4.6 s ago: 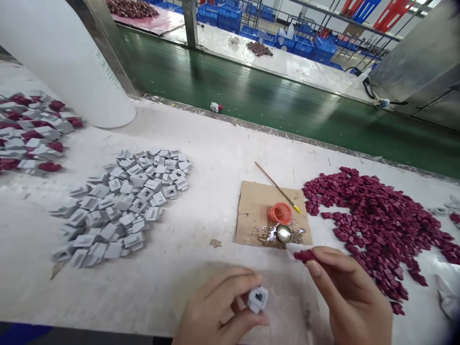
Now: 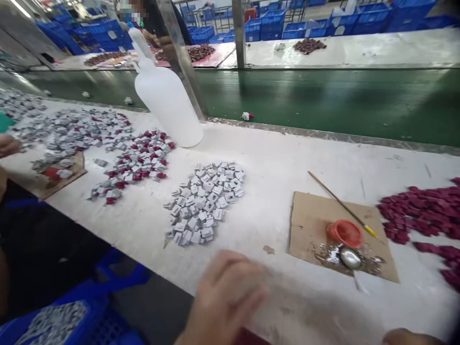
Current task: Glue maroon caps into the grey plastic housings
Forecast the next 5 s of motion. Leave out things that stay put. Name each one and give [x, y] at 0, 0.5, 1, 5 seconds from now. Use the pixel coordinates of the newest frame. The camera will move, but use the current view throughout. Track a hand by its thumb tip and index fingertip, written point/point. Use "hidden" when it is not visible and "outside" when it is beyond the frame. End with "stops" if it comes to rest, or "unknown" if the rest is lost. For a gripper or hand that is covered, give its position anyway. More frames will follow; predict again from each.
grey plastic housing: hidden [235, 266] [313, 315] [223, 111]
maroon cap: hidden [395, 312] [356, 268] [228, 115]
left hand: [262, 287]/[259, 280] [241, 264]/[248, 249] [321, 312]/[316, 298] [317, 328]/[320, 302]

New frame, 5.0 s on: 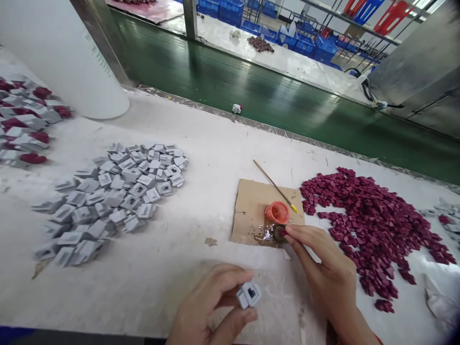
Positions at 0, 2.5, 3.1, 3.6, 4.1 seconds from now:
grey plastic housing: [249, 294] [257, 115] stops
maroon cap: [285, 231] [263, 117] stops
grey plastic housing: hidden hidden [152, 224] [244, 291] [255, 284]
left hand: [249, 308]/[254, 280] [276, 109]/[277, 98] [134, 237]/[145, 226] [247, 310]/[255, 280] [258, 294]/[260, 275]

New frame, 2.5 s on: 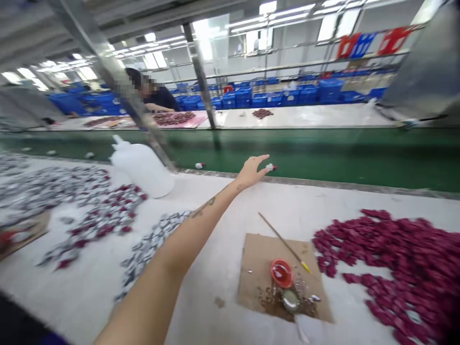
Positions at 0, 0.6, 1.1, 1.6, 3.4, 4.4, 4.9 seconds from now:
grey plastic housing: hidden [181, 281] outside outside outside [264, 169] [264, 169]
maroon cap: hidden hidden [287, 305] [281, 300] [280, 330] hidden hidden
left hand: [267, 170]/[267, 161] [161, 294]/[169, 284] outside outside outside/[285, 323] [190, 232]/[189, 219] [184, 289]/[189, 277]

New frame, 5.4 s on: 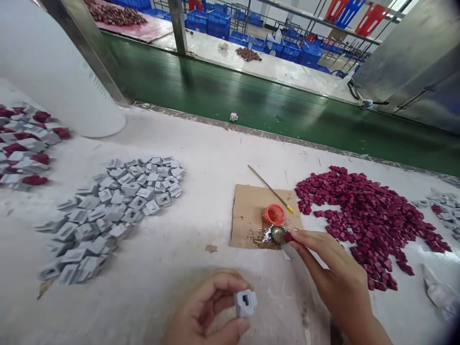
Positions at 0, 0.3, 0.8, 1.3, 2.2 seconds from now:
grey plastic housing: hidden [256, 294] [253, 280] [251, 275] [253, 279]
maroon cap: [288, 237] [282, 234] [282, 268] [261, 275] [261, 277]
right hand: [297, 244]/[292, 238] [290, 240]/[284, 235] [291, 272]/[286, 264] [274, 283]/[266, 274] [277, 292]/[262, 279]

